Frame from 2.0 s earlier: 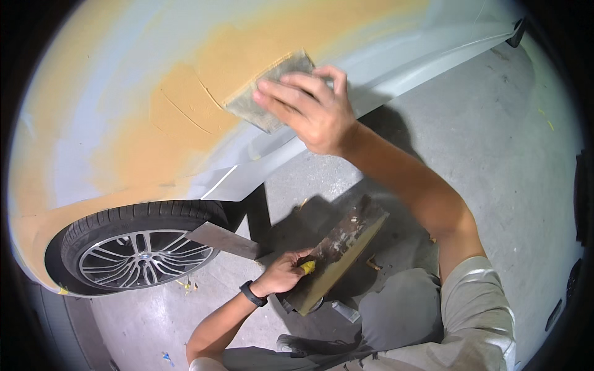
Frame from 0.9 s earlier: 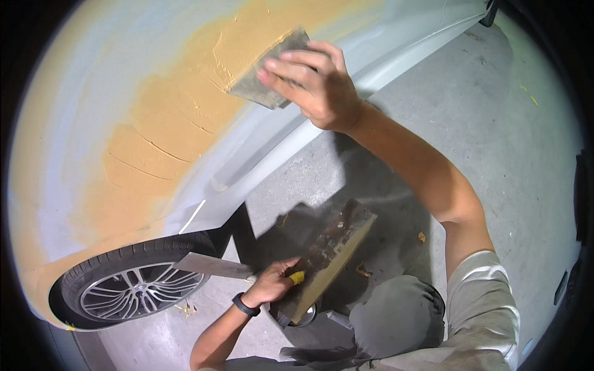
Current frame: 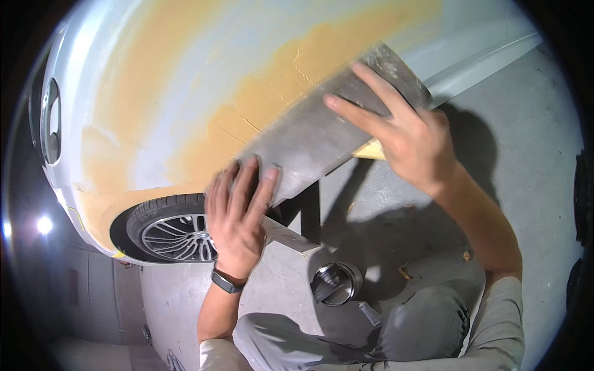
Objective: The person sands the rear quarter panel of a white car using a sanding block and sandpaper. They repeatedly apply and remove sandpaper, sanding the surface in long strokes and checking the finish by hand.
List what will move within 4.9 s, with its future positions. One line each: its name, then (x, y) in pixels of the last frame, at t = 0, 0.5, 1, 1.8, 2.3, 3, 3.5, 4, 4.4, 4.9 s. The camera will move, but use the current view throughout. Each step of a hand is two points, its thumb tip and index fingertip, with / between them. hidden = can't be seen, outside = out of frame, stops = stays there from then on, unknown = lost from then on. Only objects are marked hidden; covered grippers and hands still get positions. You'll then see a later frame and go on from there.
small metal filler spreader: (373, 148) (342, 115) (368, 150) (340, 125) (363, 149) (318, 107) (336, 136) (362, 149) (387, 151) (300, 115)
long steel filler blade: (320, 132) (288, 105) (329, 138) (294, 113) (324, 137) (263, 89) (293, 121) (324, 135) (352, 133) (248, 93)
left hand: (253, 204)/(276, 167) (224, 167)/(237, 135) (273, 194)/(291, 165) (236, 168)/(243, 145) (276, 191)/(295, 165) (190, 160)/(212, 118) (236, 175)/(252, 148) (274, 184)/(289, 161) (289, 192)/(316, 158) (190, 177)/(204, 134)
right hand: (394, 120)/(342, 101) (352, 92)/(305, 66) (384, 129)/(343, 112) (346, 101)/(313, 81) (379, 132)/(340, 117) (324, 75)/(280, 47) (335, 110)/(307, 87) (380, 126)/(340, 111) (400, 123)/(367, 106) (324, 83)/(263, 61)

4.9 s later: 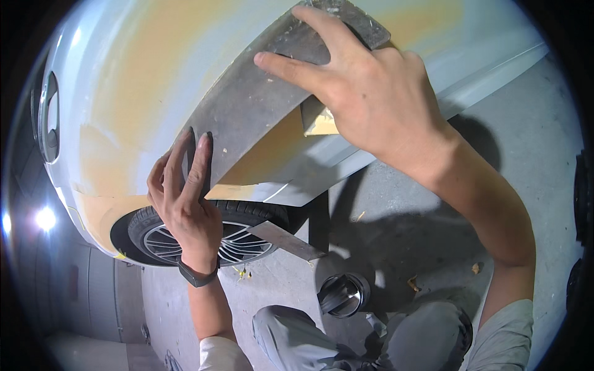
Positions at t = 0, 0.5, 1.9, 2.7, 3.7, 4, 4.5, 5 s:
small metal filler spreader: (318, 119) (347, 137) (335, 109) (365, 145) (407, 152) (469, 205) (414, 250) (429, 242)
long steel filler blade: (260, 93) (290, 118) (259, 90) (307, 128) (369, 135) (417, 192) (411, 235) (394, 246)
left hand: (193, 183)/(210, 137) (233, 176)/(243, 149) (193, 180)/(216, 128) (246, 180)/(262, 152) (310, 190)/(337, 158) (353, 235)/(370, 213) (392, 254)/(399, 248) (374, 267)/(381, 257)
right hand: (345, 84)/(277, 57) (340, 114)/(313, 84) (351, 60)/(298, 44) (378, 106)/(340, 93) (422, 122)/(387, 108) (487, 171)/(473, 155) (432, 264)/(425, 253) (439, 261)/(424, 253)

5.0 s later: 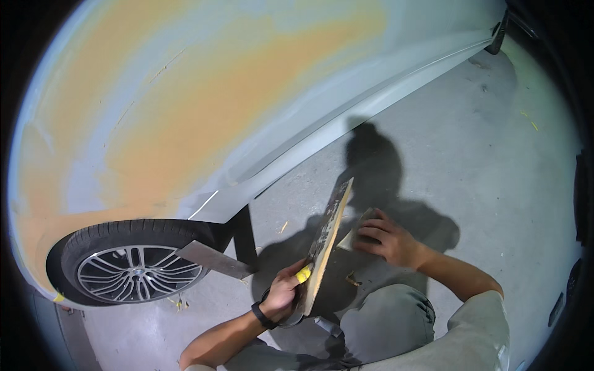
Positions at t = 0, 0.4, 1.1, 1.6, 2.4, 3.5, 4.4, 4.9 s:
small metal filler spreader: (358, 234) (345, 58) (117, 166) (286, 280) (289, 13) (296, 8) (307, 120) (231, 161)
long steel filler blade: (325, 245) (327, 261) (317, 294) (301, 281) (290, 254) (297, 257) (280, 269) (252, 278)
left hand: (310, 268)/(314, 259) (302, 285)/(313, 277) (291, 309)/(303, 301) (276, 307)/(293, 297) (273, 284)/(285, 273) (280, 289)/(286, 279) (262, 293)/(278, 286) (238, 302)/(255, 292)
right hand: (374, 250)/(356, 245) (355, 69)/(341, 48) (138, 183)/(119, 156) (307, 299)/(280, 291) (312, 26)/(284, 11) (311, 26)/outside (307, 131)/(304, 110) (222, 176)/(228, 154)

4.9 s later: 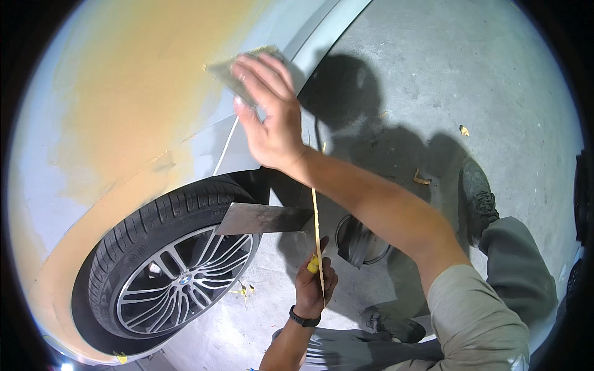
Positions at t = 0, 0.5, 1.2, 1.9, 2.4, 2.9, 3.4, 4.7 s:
small metal filler spreader: (243, 76) (336, 165) (132, 195) (120, 172) (195, 123) (128, 153) (183, 124) (147, 144)
long steel filler blade: (316, 223) (322, 210) (372, 203) (379, 205) (385, 210) (392, 212) stops
left hand: (313, 259)/(326, 239) (316, 252)/(331, 234) (359, 232)/(369, 216) (368, 236)/(377, 220) (373, 240)/(383, 224) (378, 241)/(390, 224) stops
right hand: (239, 101)/(236, 69) (355, 168)/(334, 155) (150, 177)/(115, 194) (122, 160)/(102, 175) (205, 113)/(180, 124) (136, 148)/(117, 156) (190, 114)/(169, 125) (154, 135)/(135, 146)

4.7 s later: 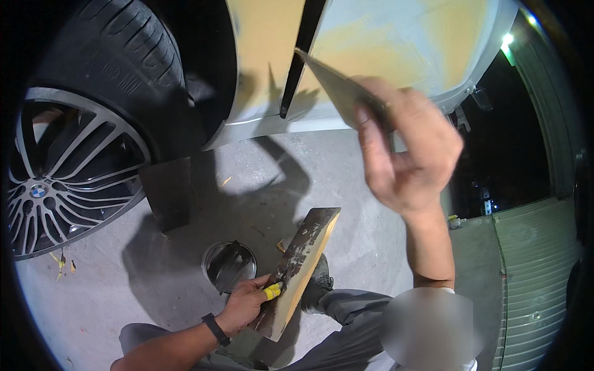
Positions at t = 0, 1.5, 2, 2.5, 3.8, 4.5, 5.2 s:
small metal filler spreader: (343, 93) (348, 77) (315, 111) (340, 79) (322, 235) (284, 126) (277, 116)
long steel filler blade: (299, 272) (294, 272) (292, 273) (293, 273) (270, 267) (149, 332) (160, 340)
left hand: (279, 289)/(287, 279) (275, 288)/(281, 280) (274, 290)/(280, 283) (273, 288)/(279, 280) (255, 309)/(260, 291) outside/(171, 365) outside/(179, 367)
right hand: (359, 108)/(354, 84) (361, 85)/(360, 59) (330, 116)/(330, 101) (351, 79)/(350, 51) (329, 218)/(324, 198) (309, 126)/(293, 128) (305, 118)/(296, 122)

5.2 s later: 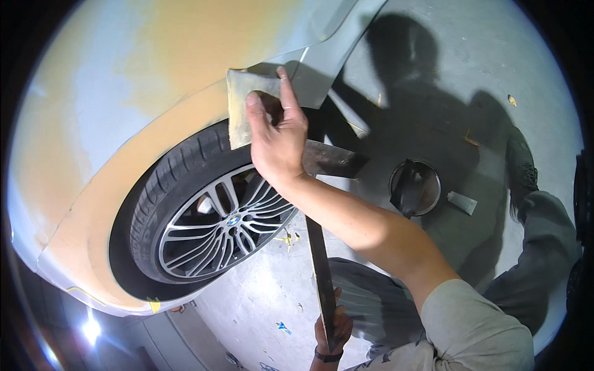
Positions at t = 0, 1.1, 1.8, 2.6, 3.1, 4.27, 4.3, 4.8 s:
small metal filler spreader: (251, 106) (65, 189) (72, 186) (80, 195) (100, 182) (25, 213) (27, 214) (32, 197)
long steel filler blade: (320, 269) (430, 197) (454, 197) (455, 193) (454, 193) (459, 173) stops
left hand: (321, 309)/(337, 289) (406, 235)/(419, 219) (433, 226)/(445, 210) (433, 223)/(446, 206) (434, 223)/(447, 206) (437, 205)/(447, 189) (437, 205)/(446, 189) (438, 208)/(448, 194)
right hand: (254, 91)/(286, 70) (49, 201)/(37, 186) (56, 185)/(53, 185) (64, 188)/(63, 196) (83, 175)/(82, 180) unknown

